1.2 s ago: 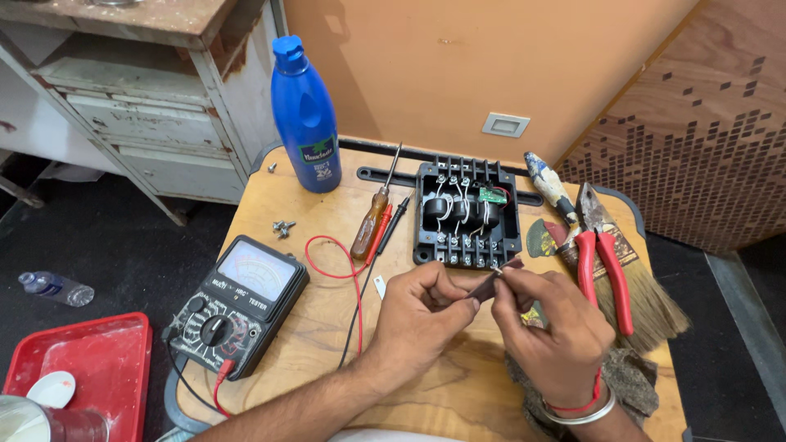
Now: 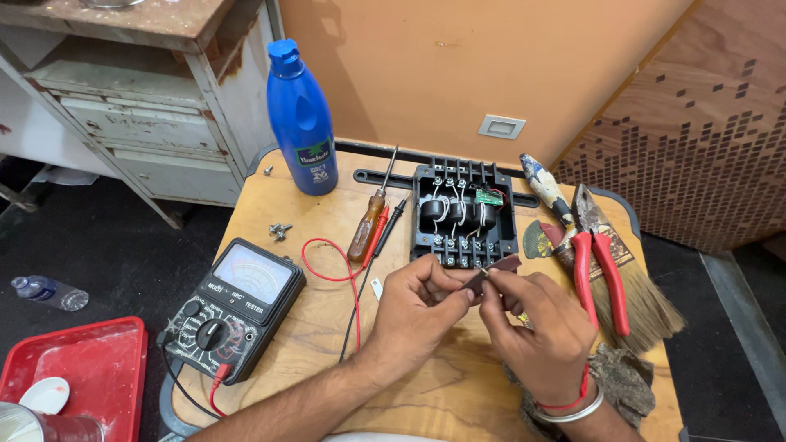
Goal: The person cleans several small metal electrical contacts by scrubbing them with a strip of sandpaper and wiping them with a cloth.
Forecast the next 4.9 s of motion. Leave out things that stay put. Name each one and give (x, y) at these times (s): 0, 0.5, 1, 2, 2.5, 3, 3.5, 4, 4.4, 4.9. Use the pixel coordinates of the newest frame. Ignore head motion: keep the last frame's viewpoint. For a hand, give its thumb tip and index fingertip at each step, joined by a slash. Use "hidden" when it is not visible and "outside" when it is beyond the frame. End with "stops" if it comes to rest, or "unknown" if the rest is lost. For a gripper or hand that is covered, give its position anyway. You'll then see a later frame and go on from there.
dark reddish sandpaper strip: (490, 275) (489, 281) (492, 275) (480, 283) (468, 292) (472, 289) (469, 284) (473, 290) (470, 282) (473, 289)
small metal electrical contact: (485, 273) (501, 261) (469, 283) (473, 284) (475, 285) (487, 276) stops
left hand: (468, 293)/(455, 291) (476, 298)/(459, 301) (466, 294)/(453, 293) (465, 295)/(454, 292) (460, 302)/(445, 297) stops
right hand: (492, 281)/(502, 271) (497, 274)/(508, 261) (482, 291)/(491, 280) (502, 291)/(485, 277) (491, 309)/(478, 292) (496, 307)/(482, 279) (486, 309)/(475, 288) (496, 281)/(485, 270) (493, 302)/(476, 284) (495, 278)/(485, 268)

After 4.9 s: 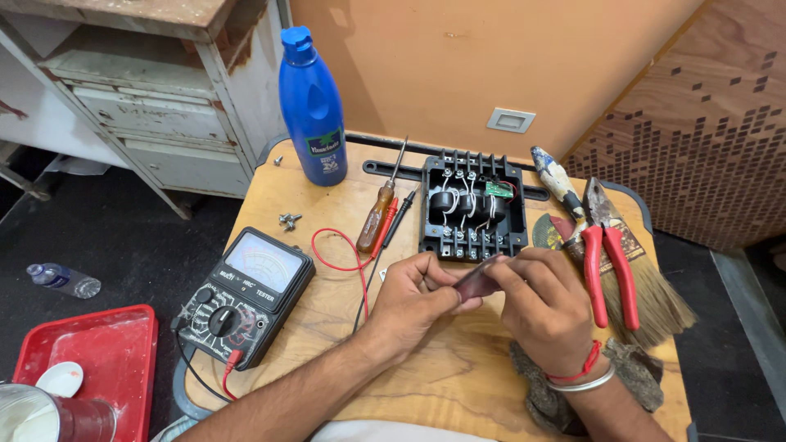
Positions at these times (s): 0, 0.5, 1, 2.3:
small metal electrical contact: (488, 265) hidden hidden (541, 267)
left hand: (460, 294)/(448, 288) (459, 294)/(449, 288) (458, 292)/(449, 287) (452, 269)/(454, 256)
right hand: (500, 270)/(491, 260) (490, 297)/(479, 275) (483, 305)/(478, 283) (551, 264)/(549, 255)

